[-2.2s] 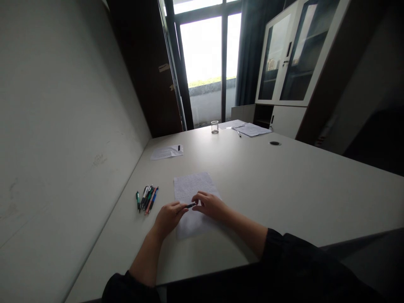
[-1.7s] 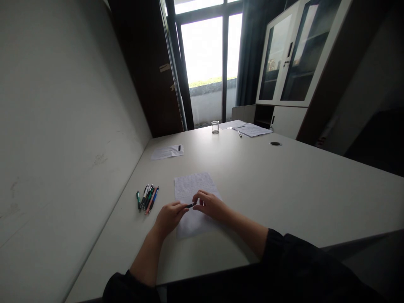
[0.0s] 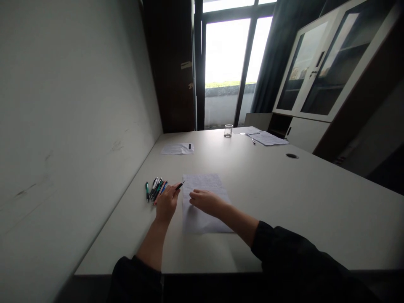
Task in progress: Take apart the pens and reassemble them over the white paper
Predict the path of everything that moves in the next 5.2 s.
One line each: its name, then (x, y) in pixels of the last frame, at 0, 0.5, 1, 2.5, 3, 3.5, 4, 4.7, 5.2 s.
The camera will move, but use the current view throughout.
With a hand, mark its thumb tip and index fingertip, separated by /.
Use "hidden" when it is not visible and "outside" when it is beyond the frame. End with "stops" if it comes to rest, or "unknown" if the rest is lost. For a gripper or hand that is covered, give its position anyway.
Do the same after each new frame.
white pen barrel with black clip: (175, 191) (174, 192) (184, 197) stops
black rubber pen grip: (179, 186) (179, 187) (189, 195) (184, 192) (184, 191) (184, 192) stops
small pen spring: hidden hidden (195, 194) (196, 203) stops
thin ink refill: (184, 182) (183, 183) (194, 195) (190, 188) (189, 189) (189, 189) (189, 190) (190, 190) (192, 192)
left hand: (179, 191)/(182, 184) (178, 191)/(182, 184) (188, 199)/(193, 194) (181, 197)/(189, 190) (181, 197)/(189, 190) (181, 197)/(189, 190) stops
right hand: (196, 202)/(196, 207) (198, 201)/(192, 203) (198, 196)/(197, 193) (198, 203)/(200, 206) (199, 204)/(200, 204) (198, 207)/(199, 204) (196, 207)/(199, 204) (198, 205)/(195, 202) (200, 196)/(200, 191)

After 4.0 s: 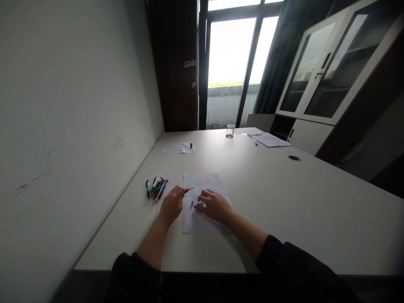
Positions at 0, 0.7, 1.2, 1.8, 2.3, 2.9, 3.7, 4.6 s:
white pen barrel with black clip: (181, 194) (181, 193) (182, 195) (185, 196) (184, 195) (184, 195) (198, 203) (200, 198)
black rubber pen grip: (186, 191) (186, 191) (188, 193) (190, 195) (188, 193) (188, 193) (203, 203) (209, 202)
thin ink refill: (190, 189) (191, 189) (193, 191) (197, 194) (213, 187) (207, 206) stops
left hand: (181, 196)/(190, 190) (181, 196)/(191, 189) (184, 197)/(192, 192) (188, 199)/(193, 196) (185, 197)/(191, 194) (186, 197)/(192, 193) (201, 207)/(204, 204) (196, 199)/(197, 192)
right hand: (197, 207)/(199, 203) (198, 204)/(195, 201) (201, 195)/(200, 191) (202, 194)/(201, 194) (221, 190)/(219, 189) (214, 215)/(212, 217) (211, 204)/(208, 203) (211, 206)/(209, 205)

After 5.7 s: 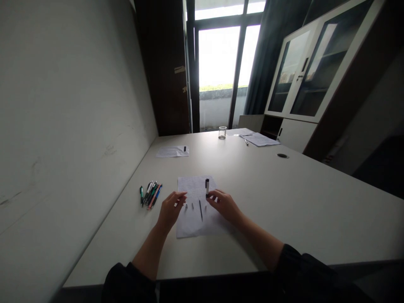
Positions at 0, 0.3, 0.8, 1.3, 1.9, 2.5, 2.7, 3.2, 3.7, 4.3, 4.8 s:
white pen barrel with black clip: (207, 187) (200, 191) (194, 201) (194, 197) (187, 193) (188, 193) (191, 195) (195, 199) (205, 189) (223, 191) (222, 202)
black rubber pen grip: (208, 196) (209, 196) (205, 200) (209, 197) (214, 201) stops
left hand: (185, 199)/(188, 195) (187, 201)/(187, 192) (191, 207)/(193, 201) (185, 200)/(188, 197) (180, 197)/(182, 194) (181, 197)/(183, 194) (184, 200)/(185, 196) (188, 204)/(189, 200) (181, 198)/(183, 198) (176, 196)/(177, 197) (178, 204)/(182, 197)
right hand: (208, 200)/(207, 198) (210, 199)/(208, 198) (208, 202)/(205, 200) (213, 198)/(210, 198) (215, 205)/(212, 203) (212, 205)/(212, 199) (211, 201)/(210, 194) (210, 201)/(207, 198) (220, 191)/(217, 189) (231, 195)/(228, 193) (231, 214)/(226, 211)

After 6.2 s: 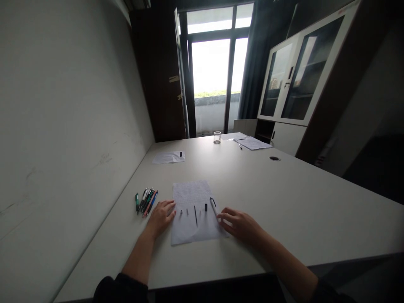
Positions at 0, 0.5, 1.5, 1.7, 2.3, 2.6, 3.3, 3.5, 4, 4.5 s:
white pen barrel with black clip: (215, 208) (215, 209) (215, 209) (215, 209) (224, 207) (233, 211) (211, 208) (191, 202) (182, 202) (181, 201)
right hand: (223, 222)/(217, 219) (224, 218)/(219, 216) (226, 219)/(218, 215) (226, 219)/(216, 214) (223, 220)/(218, 220) (222, 219)/(221, 221) (216, 202)/(215, 201) (204, 195)/(201, 195) (196, 200)/(194, 197) (206, 207)/(205, 204)

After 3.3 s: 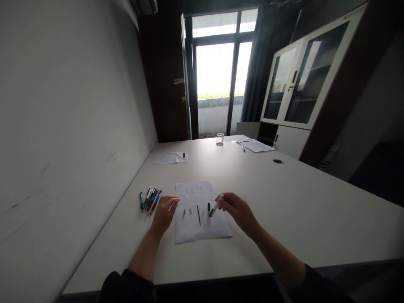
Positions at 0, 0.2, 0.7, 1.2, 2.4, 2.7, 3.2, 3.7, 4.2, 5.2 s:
white pen barrel with black clip: (215, 207) (196, 201) (186, 201) (185, 200) (190, 205) stops
black rubber pen grip: (209, 207) (209, 207) (209, 207) (209, 207) (203, 199) (202, 200) (199, 205) stops
small clear pen collar: (204, 212) (204, 212) (204, 212) (204, 212) (204, 212) (204, 212) (204, 212) (204, 210) (203, 201) (204, 200)
left hand: (177, 203)/(181, 201) (180, 204)/(184, 202) (183, 207)/(185, 205) (181, 206)/(183, 204) (184, 209)/(186, 207) stops
right hand: (221, 201)/(219, 201) (208, 194)/(206, 195) (200, 200)/(198, 197) (210, 207)/(208, 204) (208, 200)/(205, 198) (206, 202)/(205, 200) (203, 207)/(202, 206) (204, 210)/(203, 207) (205, 203)/(203, 204) (206, 202)/(205, 200)

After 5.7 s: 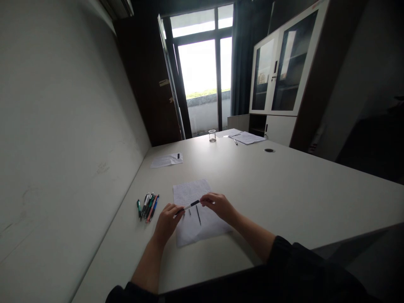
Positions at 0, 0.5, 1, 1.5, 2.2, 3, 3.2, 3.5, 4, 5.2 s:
thin ink refill: (198, 215) (198, 215) (200, 217) (201, 219) (203, 215) (205, 189) (202, 192) (198, 196) stops
small clear pen collar: (200, 200) (198, 198) (195, 196) (195, 196) (194, 195) (196, 197) (196, 197) stops
right hand: (202, 202)/(201, 202) (202, 210)/(199, 209) (201, 217)/(202, 217) (203, 219)/(203, 218) (205, 215)/(203, 215) (211, 186)/(210, 186) (207, 190)/(206, 190) (202, 198)/(200, 194) (202, 198)/(201, 198) (201, 199)/(202, 204)

